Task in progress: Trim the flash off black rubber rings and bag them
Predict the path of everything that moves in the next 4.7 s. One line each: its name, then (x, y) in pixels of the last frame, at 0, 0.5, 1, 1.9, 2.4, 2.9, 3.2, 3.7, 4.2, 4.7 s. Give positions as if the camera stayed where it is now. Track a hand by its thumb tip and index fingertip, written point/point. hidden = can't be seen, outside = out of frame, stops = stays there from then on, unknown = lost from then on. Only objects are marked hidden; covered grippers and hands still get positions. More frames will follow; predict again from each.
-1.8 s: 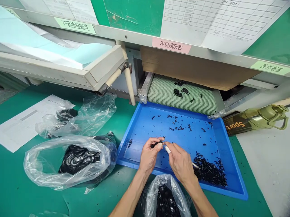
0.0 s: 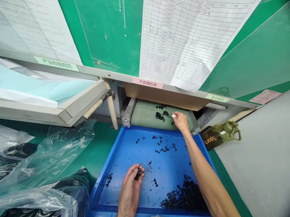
white-handled trimming knife: hidden hidden (190, 139) (153, 177) (182, 197) (183, 192) (183, 192) (181, 203) hidden hidden
small black rubber rings: (138, 174) (139, 175) (141, 174) (144, 170) (145, 172) (143, 176) (142, 176) (142, 178) (146, 177) hidden
left hand: (138, 167)/(138, 165) (140, 167)/(140, 164) (140, 167)/(142, 165) (143, 171)/(144, 166) (145, 173)/(146, 167) (149, 176)/(147, 170) (148, 175)/(147, 171) (148, 176)/(146, 173) (151, 175)/(150, 172) (157, 181)/(157, 178)
right hand: (175, 116)/(171, 114) (171, 114)/(169, 115) (170, 128)/(165, 127) (160, 182)/(150, 174) (159, 182)/(149, 174) (159, 179)/(151, 171) (159, 180)/(151, 173) (156, 182)/(148, 179) (157, 176)/(156, 186) (180, 193)/(171, 191)

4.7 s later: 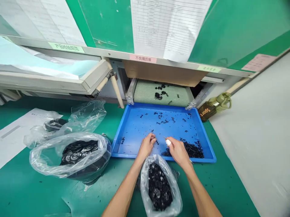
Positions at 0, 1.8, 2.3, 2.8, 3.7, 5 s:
small black rubber ring: hidden hidden (173, 115) (176, 155) (163, 164) (159, 151)
left hand: (156, 138)/(157, 137) (163, 97)/(164, 94) (174, 115)/(173, 113) (175, 157)/(174, 151) (162, 165)/(161, 156) (160, 151)/(158, 148)

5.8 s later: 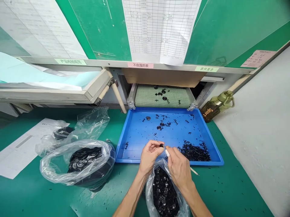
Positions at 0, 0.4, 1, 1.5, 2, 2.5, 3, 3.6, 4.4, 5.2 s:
white-handled trimming knife: (193, 171) (192, 163) (191, 153) (172, 102) (172, 121) (172, 147) (172, 151) (170, 154) (183, 139) (171, 154)
bunch of glossy black rubber rings: hidden hidden hidden hidden hidden hidden hidden hidden (158, 126) (140, 138)
left hand: (163, 149)/(159, 146) (159, 148)/(156, 146) (153, 143)/(154, 142) (144, 141)/(145, 138) (141, 135)/(145, 136) (142, 137)/(143, 136) (143, 136)/(143, 135) (145, 137)/(142, 137) (144, 134)/(145, 137) (140, 137)/(140, 133)
right hand: (171, 153)/(165, 148) (165, 153)/(163, 160) (173, 137)/(168, 136) (159, 94)/(156, 94) (147, 136)/(140, 139) (155, 143)/(148, 140) (154, 143)/(147, 140) (153, 143)/(147, 142) (168, 127)/(163, 126) (167, 126)/(163, 125)

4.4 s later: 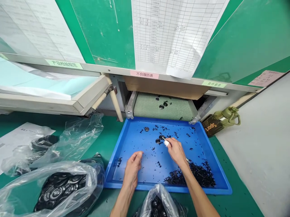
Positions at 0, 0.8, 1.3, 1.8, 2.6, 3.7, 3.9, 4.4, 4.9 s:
white-handled trimming knife: (187, 160) (176, 177) stops
clear bag of small black rubber parts: (158, 204) (158, 204) (158, 204) outside outside outside stops
bunch of glossy black rubber rings: (158, 141) (138, 154) hidden hidden hidden (146, 159) (143, 158) (145, 157) (147, 156)
left hand: (142, 152)/(143, 154) (137, 154)/(138, 149) (135, 151)/(141, 155) (161, 208)/(163, 203) (168, 203)/(166, 212) (146, 156)/(145, 156) (145, 155)/(145, 154) (147, 157)/(146, 153) (150, 160)/(150, 161)
right hand: (170, 143)/(164, 141) (168, 141)/(163, 138) (168, 146)/(164, 141) (198, 186)/(196, 178) (172, 203)/(164, 189) (166, 142)/(162, 140) (168, 142)/(163, 139) (159, 145)/(161, 141) (154, 159)/(150, 154)

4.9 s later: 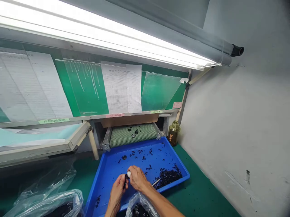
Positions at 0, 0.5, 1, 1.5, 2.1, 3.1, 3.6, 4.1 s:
bunch of glossy black rubber rings: (126, 178) (127, 181) (128, 184) (129, 182) (131, 180) (119, 184) (124, 187) (124, 184)
left hand: (127, 174)/(128, 179) (128, 176)/(127, 177) (126, 176)/(127, 176) (122, 174)/(122, 178) (131, 176)/(131, 182) (117, 173)/(121, 175) (127, 176)/(125, 177) (125, 175)/(124, 176)
right hand: (131, 176)/(127, 174) (132, 181)/(128, 182) (132, 181)/(127, 183) (137, 171)/(132, 171) (134, 181)/(130, 180) (129, 170)/(123, 170) (131, 178)/(126, 176) (130, 174)/(125, 177)

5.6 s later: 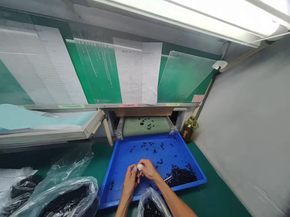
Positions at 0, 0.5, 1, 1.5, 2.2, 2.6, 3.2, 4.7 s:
bunch of glossy black rubber rings: (137, 174) (133, 176) (137, 177) (140, 174) (133, 173) (131, 175) (135, 178) hidden
left hand: (138, 166)/(138, 167) (135, 165)/(135, 169) (139, 167)/(140, 173) (141, 168)/(141, 171) (131, 165)/(134, 163) (132, 165)/(133, 166) (137, 167)/(138, 172) outside/(55, 216)
right hand: (142, 167)/(137, 168) (148, 130)/(147, 127) (141, 172)/(138, 170) (145, 171)/(139, 166) (145, 136)/(141, 134) (143, 127)/(141, 127) (142, 169)/(137, 168) (166, 185)/(160, 187)

